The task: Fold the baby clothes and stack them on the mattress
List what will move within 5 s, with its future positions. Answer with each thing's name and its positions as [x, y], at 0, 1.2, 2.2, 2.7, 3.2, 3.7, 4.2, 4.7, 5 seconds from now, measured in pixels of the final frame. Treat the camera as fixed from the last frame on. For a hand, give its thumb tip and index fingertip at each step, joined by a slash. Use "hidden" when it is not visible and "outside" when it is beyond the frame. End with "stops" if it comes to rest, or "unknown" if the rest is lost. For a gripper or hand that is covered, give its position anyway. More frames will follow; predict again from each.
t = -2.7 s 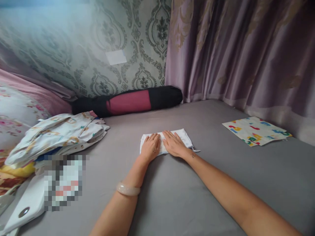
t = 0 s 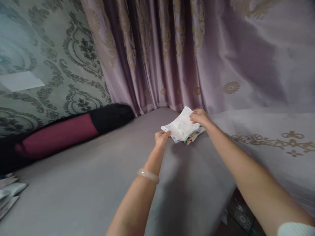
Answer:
left hand: [171, 131]/[170, 136] [162, 141]/[163, 141] [135, 160]/[134, 155] [134, 159]/[130, 155] [123, 161]/[124, 157] outside unknown
right hand: [190, 115]/[191, 113] [192, 125]/[193, 121] [176, 128]/[177, 125] unknown

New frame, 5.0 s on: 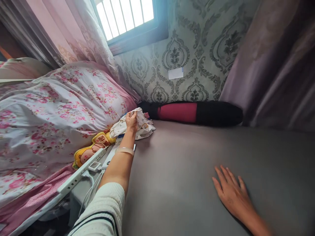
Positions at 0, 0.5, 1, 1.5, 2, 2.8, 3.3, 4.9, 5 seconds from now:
white long-sleeved lion-print baby shirt: [139, 120] [167, 130] [192, 153] [201, 169] [200, 166] [207, 162] [207, 152] [202, 127] [198, 131]
left hand: [136, 112]/[134, 112] [159, 112]/[159, 112] [211, 126]/[210, 125] [220, 142]/[211, 142] [205, 150]/[202, 145] [201, 135]/[198, 137] [190, 131]/[189, 130] [189, 108]/[185, 108] [191, 106]/[187, 107]
right hand: [215, 181]/[216, 169] [216, 173]/[214, 166] [216, 137]/[216, 137] [219, 141]/[220, 141] [232, 149]/[228, 144] [251, 150]/[249, 146] [250, 150]/[245, 145] [264, 111]/[254, 113] [262, 111]/[251, 113]

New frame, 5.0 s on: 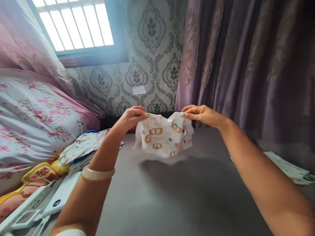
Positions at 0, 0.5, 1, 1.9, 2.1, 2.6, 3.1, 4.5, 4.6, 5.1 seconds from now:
white long-sleeved lion-print baby shirt: [164, 136] [166, 138] [167, 129] [167, 201] [167, 192] [167, 193] [166, 183] [165, 166] stops
left hand: [148, 115]/[147, 116] [145, 113]/[144, 117] [138, 111]/[141, 111] [132, 144]/[136, 145] [142, 150]/[144, 151] [151, 155]/[150, 157] [154, 148]/[154, 148] [130, 171]/[126, 171] [129, 169]/[127, 170] [143, 168]/[145, 166]
right hand: [185, 114]/[184, 116] [183, 110]/[184, 113] [187, 105]/[185, 107] [185, 141]/[185, 144] [180, 150]/[180, 153] [174, 155]/[174, 156] [171, 149]/[171, 149] unknown

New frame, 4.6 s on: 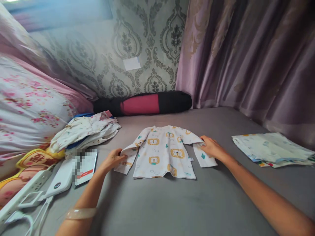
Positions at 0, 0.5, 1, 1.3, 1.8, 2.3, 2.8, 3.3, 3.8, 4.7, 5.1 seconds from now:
left hand: [126, 155]/[125, 155] [141, 154]/[143, 152] [143, 152]/[138, 150] [134, 146]/[130, 147] [111, 135]/[113, 133] [113, 136]/[114, 133] [140, 130]/[140, 131] [140, 134]/[139, 134] [142, 165]/[138, 165] [142, 166]/[139, 164] [203, 184]/[197, 175]
right hand: [202, 145]/[198, 140] [185, 151]/[182, 149] [189, 152]/[191, 150] [198, 142]/[200, 143] [219, 128]/[217, 129] [218, 130]/[217, 132] [188, 128]/[187, 127] [191, 128]/[189, 127] [191, 168]/[198, 175] [195, 167]/[200, 172] [190, 141]/[185, 141]

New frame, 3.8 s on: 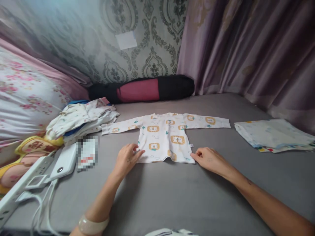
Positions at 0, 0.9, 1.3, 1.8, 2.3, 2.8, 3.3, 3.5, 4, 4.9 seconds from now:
left hand: [142, 151]/[138, 151] [142, 152]/[139, 151] [202, 168]/[197, 160] [197, 158]/[196, 160] [185, 147]/[181, 139] [186, 147]/[178, 137] [183, 143]/[176, 133] [183, 143]/[176, 133] [175, 139]/[167, 132] [140, 131]/[139, 132]
right hand: [191, 154]/[198, 160] [195, 153]/[200, 158] [191, 128]/[186, 128] [189, 124]/[187, 126] [174, 125]/[173, 120] [173, 115]/[173, 117] [172, 113]/[170, 113] [171, 113]/[170, 113] [171, 121]/[176, 116] [152, 116]/[151, 115]

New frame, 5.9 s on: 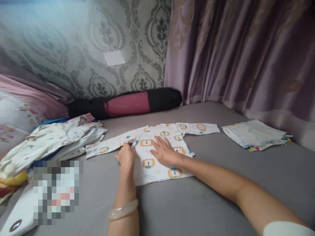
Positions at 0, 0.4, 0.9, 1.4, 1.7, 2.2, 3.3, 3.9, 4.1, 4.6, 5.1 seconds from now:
left hand: [132, 147]/[129, 147] [154, 145]/[153, 141] [174, 151]/[172, 144] [174, 152]/[172, 145] [174, 152]/[172, 144] [175, 144]/[173, 142] [181, 133]/[179, 128] [186, 135]/[179, 126] [183, 134]/[176, 124] [147, 130]/[145, 130] [146, 135]/[146, 130]
right hand: [151, 151]/[151, 141] [162, 150]/[159, 142] [174, 138]/[175, 135] [181, 125]/[180, 129] [194, 122]/[190, 123] [204, 125]/[209, 124] [204, 115]/[205, 115] [188, 109]/[189, 108] [182, 112]/[183, 110] [168, 118]/[165, 120] [187, 115]/[180, 118]

